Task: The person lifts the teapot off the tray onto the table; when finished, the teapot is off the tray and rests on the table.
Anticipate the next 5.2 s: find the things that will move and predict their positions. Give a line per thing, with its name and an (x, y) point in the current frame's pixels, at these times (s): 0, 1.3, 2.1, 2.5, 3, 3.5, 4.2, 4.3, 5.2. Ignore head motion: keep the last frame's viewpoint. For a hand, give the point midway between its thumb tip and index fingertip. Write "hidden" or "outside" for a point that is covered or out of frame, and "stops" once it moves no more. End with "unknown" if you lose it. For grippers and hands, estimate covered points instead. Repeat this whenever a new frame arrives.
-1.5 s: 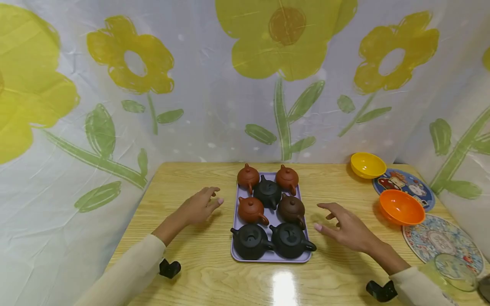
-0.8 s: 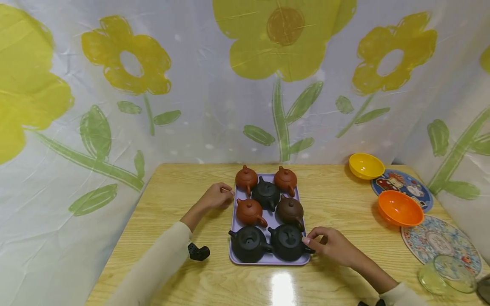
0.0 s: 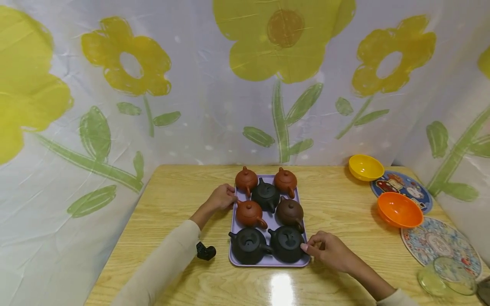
black clay teapot: (287, 243) (297, 247) (314, 221) (315, 198) (314, 181) (310, 176) stops
right hand: (297, 247) (307, 244) (324, 218) (325, 197) (320, 180) (316, 175) (319, 173) (322, 171) (300, 214)

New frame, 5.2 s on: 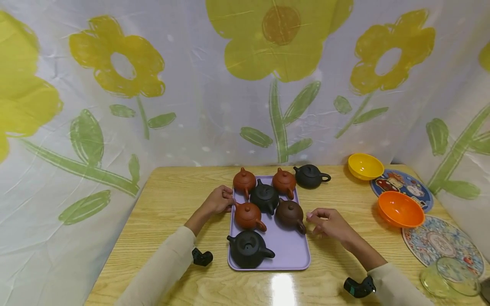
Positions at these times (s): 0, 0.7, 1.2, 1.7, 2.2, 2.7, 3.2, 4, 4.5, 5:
dark brown clay teapot: (289, 214) (289, 214) (290, 216) (291, 219) (292, 219) (298, 209) (311, 195) stops
right hand: (300, 216) (291, 227) (293, 222) (296, 224) (299, 222) (307, 211) (319, 198) (319, 194) stops

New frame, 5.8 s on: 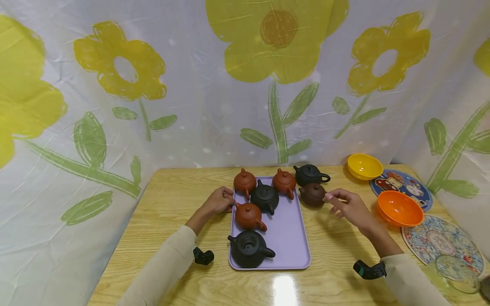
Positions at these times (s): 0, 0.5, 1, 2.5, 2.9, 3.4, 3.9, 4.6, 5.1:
black clay teapot: (248, 248) (248, 248) (248, 248) (250, 249) (256, 245) (276, 235) (302, 226) (322, 220) (321, 221)
right hand: (318, 195) (285, 228) (264, 247) (260, 247) (267, 243) (288, 234) (312, 223) (332, 217) (329, 218)

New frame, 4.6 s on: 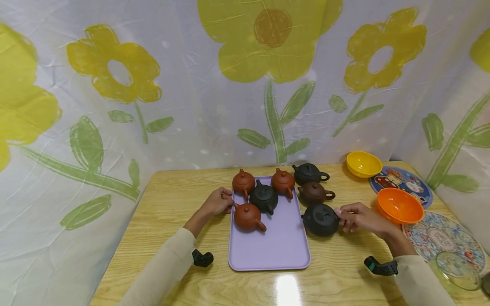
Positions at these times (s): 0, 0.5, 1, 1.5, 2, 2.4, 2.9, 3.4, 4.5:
right hand: (331, 216) (329, 217) (330, 217) (330, 207) (313, 207) (285, 225) (266, 225) (254, 225) (259, 228)

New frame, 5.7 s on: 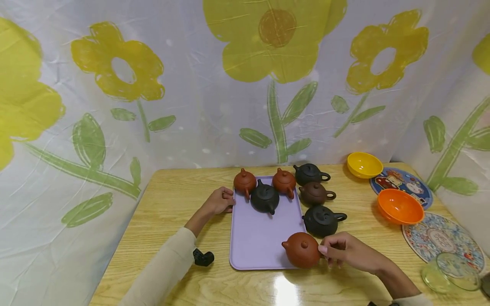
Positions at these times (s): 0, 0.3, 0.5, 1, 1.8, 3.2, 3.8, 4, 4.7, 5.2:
red clay teapot: (302, 250) (320, 254) (327, 254) stops
dark charcoal clay teapot: (265, 198) (265, 198) (265, 198) (265, 198) (265, 198) (265, 198) (264, 197) (264, 198) (268, 201) (277, 200)
right hand: (316, 252) (334, 255) (340, 255) (340, 253) (339, 229) (265, 202) (264, 209) (266, 209) (272, 202) (285, 199)

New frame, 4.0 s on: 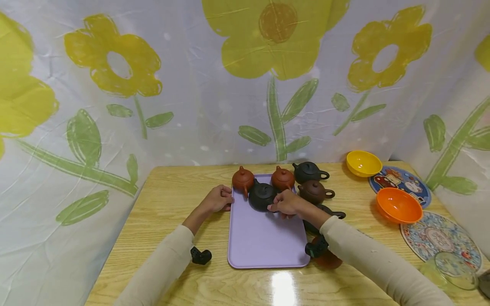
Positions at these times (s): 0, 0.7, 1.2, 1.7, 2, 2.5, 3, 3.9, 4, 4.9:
dark charcoal clay teapot: (263, 196) (266, 199) (276, 199) (306, 185) (323, 180) (338, 177) (341, 179) (342, 184) stops
right hand: (265, 208) (271, 201) (284, 197) (314, 182) (332, 175) (344, 175) (346, 176) (346, 180) (345, 181) (349, 187)

